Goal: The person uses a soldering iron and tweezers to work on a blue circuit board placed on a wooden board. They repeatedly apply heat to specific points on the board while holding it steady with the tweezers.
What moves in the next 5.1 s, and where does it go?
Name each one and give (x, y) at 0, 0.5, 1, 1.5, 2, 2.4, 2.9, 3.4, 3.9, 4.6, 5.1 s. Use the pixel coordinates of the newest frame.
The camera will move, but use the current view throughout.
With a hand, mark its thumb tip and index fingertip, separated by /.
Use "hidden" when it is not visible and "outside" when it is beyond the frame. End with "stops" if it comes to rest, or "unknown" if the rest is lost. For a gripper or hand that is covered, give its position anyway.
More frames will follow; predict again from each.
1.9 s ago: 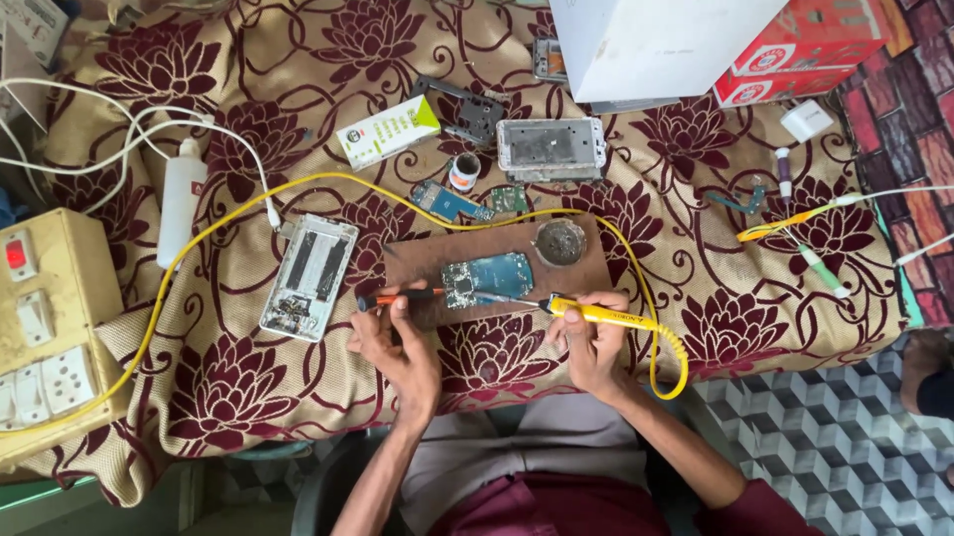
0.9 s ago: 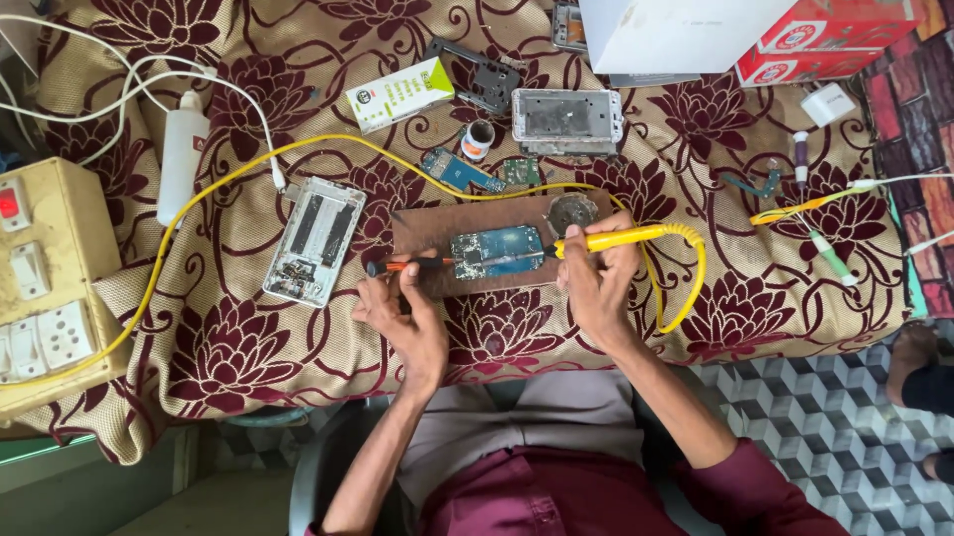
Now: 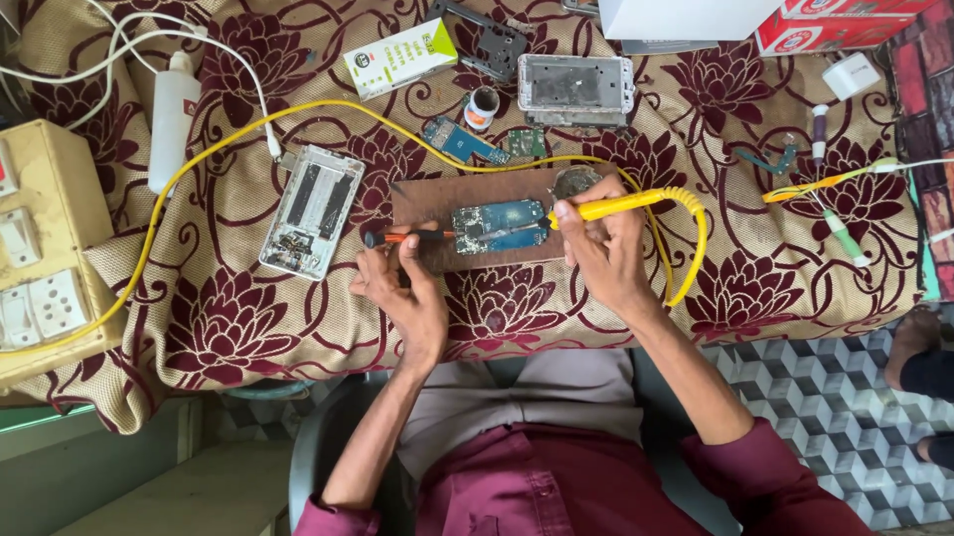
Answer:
yellow soldering iron: (590, 210) (601, 235) (599, 242) (603, 248) (601, 258) (601, 247) (655, 235) (679, 254) (655, 270) (659, 269) (652, 275)
right hand: (565, 207)/(574, 213) (578, 227)/(583, 233) (577, 234)/(580, 243) (593, 238)/(590, 247) (588, 244)/(594, 256) (584, 237)/(587, 246) (669, 228)/(645, 231) (675, 254)/(678, 247) (644, 265)/(653, 256) (662, 264)/(659, 257) (653, 274)/(652, 263)

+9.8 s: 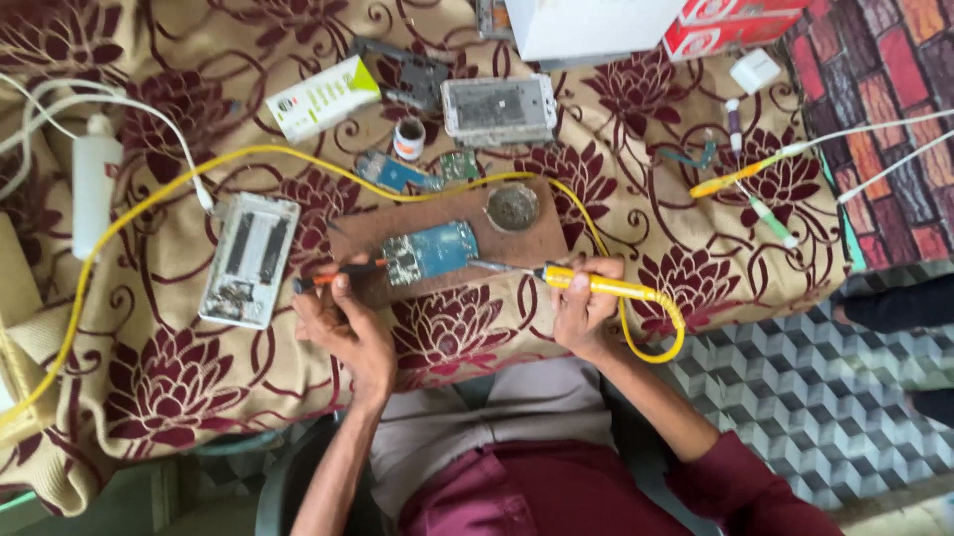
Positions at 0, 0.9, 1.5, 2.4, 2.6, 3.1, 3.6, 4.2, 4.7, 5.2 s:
yellow soldering iron: (581, 281) (544, 211) (566, 242) (637, 234) (651, 232) (617, 259) (586, 270) stops
left hand: (341, 283)/(340, 276) (343, 278)/(351, 273) (342, 277)/(358, 268) (347, 274)/(355, 266) (339, 271)/(341, 265) (334, 283)/(335, 271) (333, 280)/(333, 268) (336, 281)/(334, 269) (339, 286)/(337, 281) (339, 283)/(343, 275)
right hand: (578, 279)/(579, 271) (507, 213)/(531, 228) (546, 243)/(556, 244) (655, 217)/(632, 234) (661, 212)/(646, 238) (640, 259)/(619, 241) (593, 270)/(579, 260) (584, 271)/(572, 260) (596, 270)/(583, 260) (591, 269)/(578, 263)

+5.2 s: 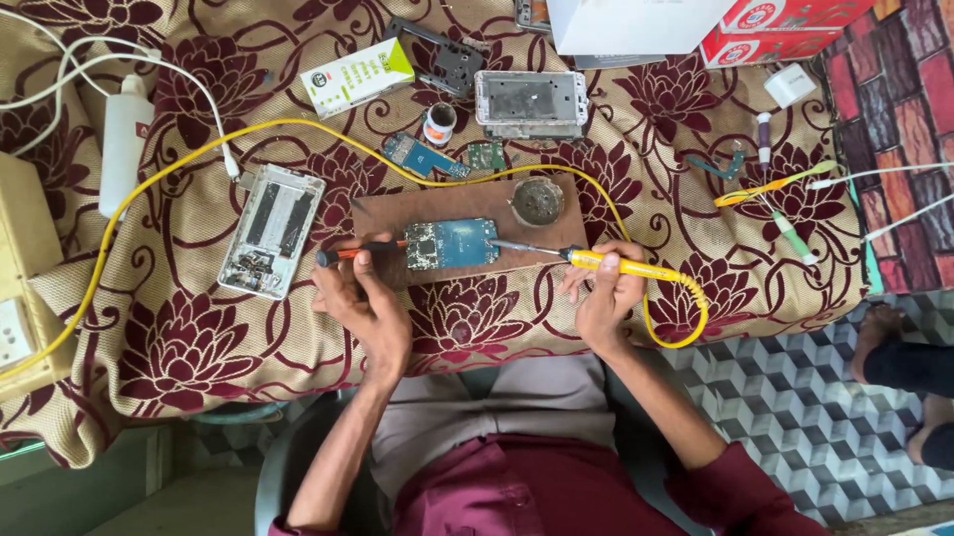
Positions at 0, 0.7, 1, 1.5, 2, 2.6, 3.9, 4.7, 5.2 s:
yellow soldering iron: (605, 264) (606, 258) (601, 262) (581, 234) (577, 195) (591, 213) (608, 291) (610, 279) (608, 280)
left hand: (358, 253)/(361, 246) (362, 255)/(378, 248) (361, 256)/(376, 245) (364, 254)/(371, 246) (369, 252)/(381, 246) (366, 253)/(374, 246) (368, 248)/(362, 240) (365, 255)/(359, 249) (365, 255)/(359, 249)
right hand: (611, 258)/(597, 252) (613, 252)/(595, 250) (602, 253)/(592, 255) (563, 221)/(576, 246) (555, 188)/(563, 204) (569, 200)/(574, 216) (602, 286)/(613, 273) (616, 274)/(619, 264) (613, 273)/(616, 270)

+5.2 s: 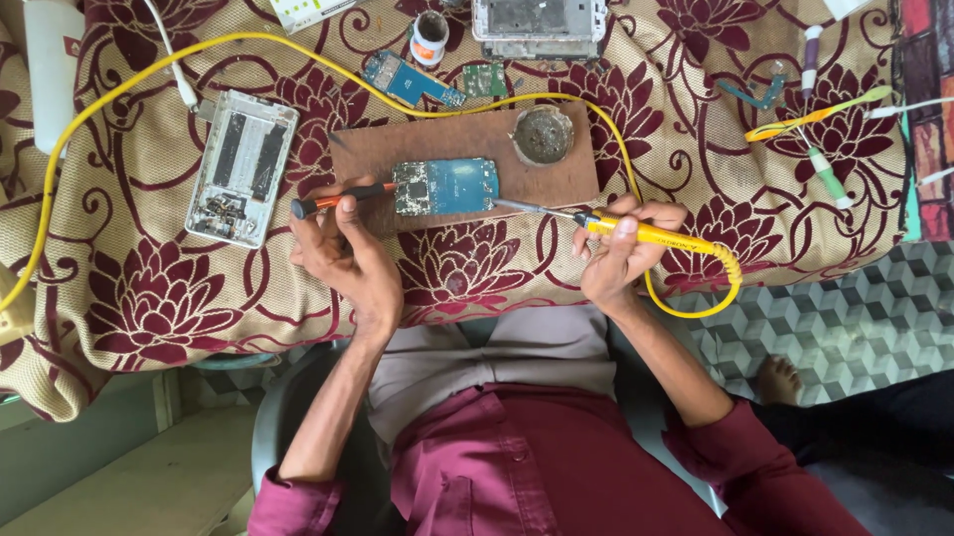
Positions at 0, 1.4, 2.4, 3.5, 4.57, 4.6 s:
yellow soldering iron: (620, 229) (655, 208) (639, 177) (659, 156) (630, 205) (631, 206)
left hand: (342, 200)/(336, 192) (342, 198)/(337, 191) (347, 193)/(352, 186) (354, 193)/(365, 182) (353, 194)/(357, 191) (354, 193)/(357, 191)
right hand: (626, 222)/(629, 217) (658, 203)/(656, 190) (620, 174)/(632, 164) (660, 134)/(656, 141) (636, 195)/(622, 192) (637, 196)/(623, 195)

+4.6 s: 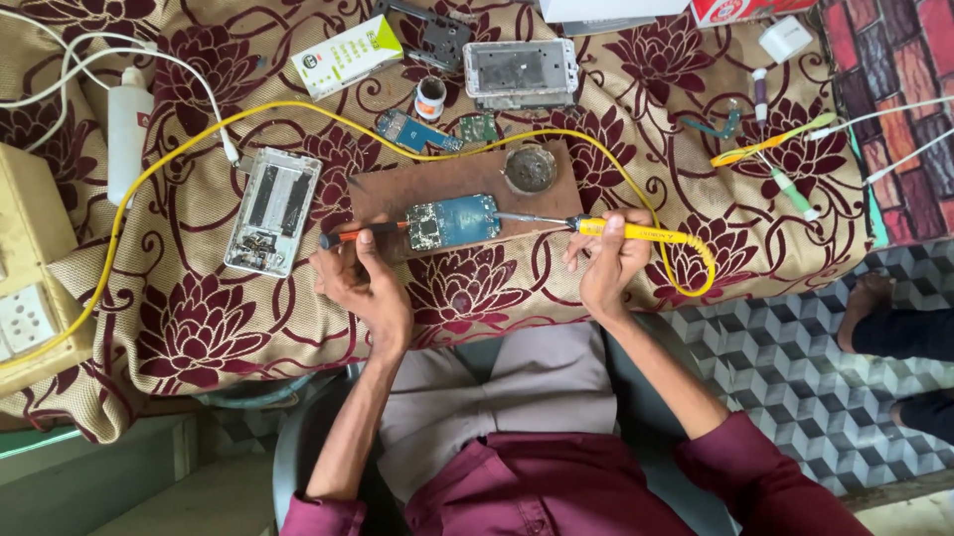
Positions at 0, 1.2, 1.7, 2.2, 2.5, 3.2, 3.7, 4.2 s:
yellow soldering iron: (614, 229) (605, 254) (598, 267) (598, 265) (592, 267) (593, 274) (597, 264) (599, 252)
right hand: (619, 220)/(607, 220) (606, 252)/(603, 244) (592, 265)/(599, 253) (586, 261)/(594, 251) (581, 266)/(589, 254) (580, 274)/(593, 260) (587, 264)/(597, 252) (594, 244)/(600, 242)

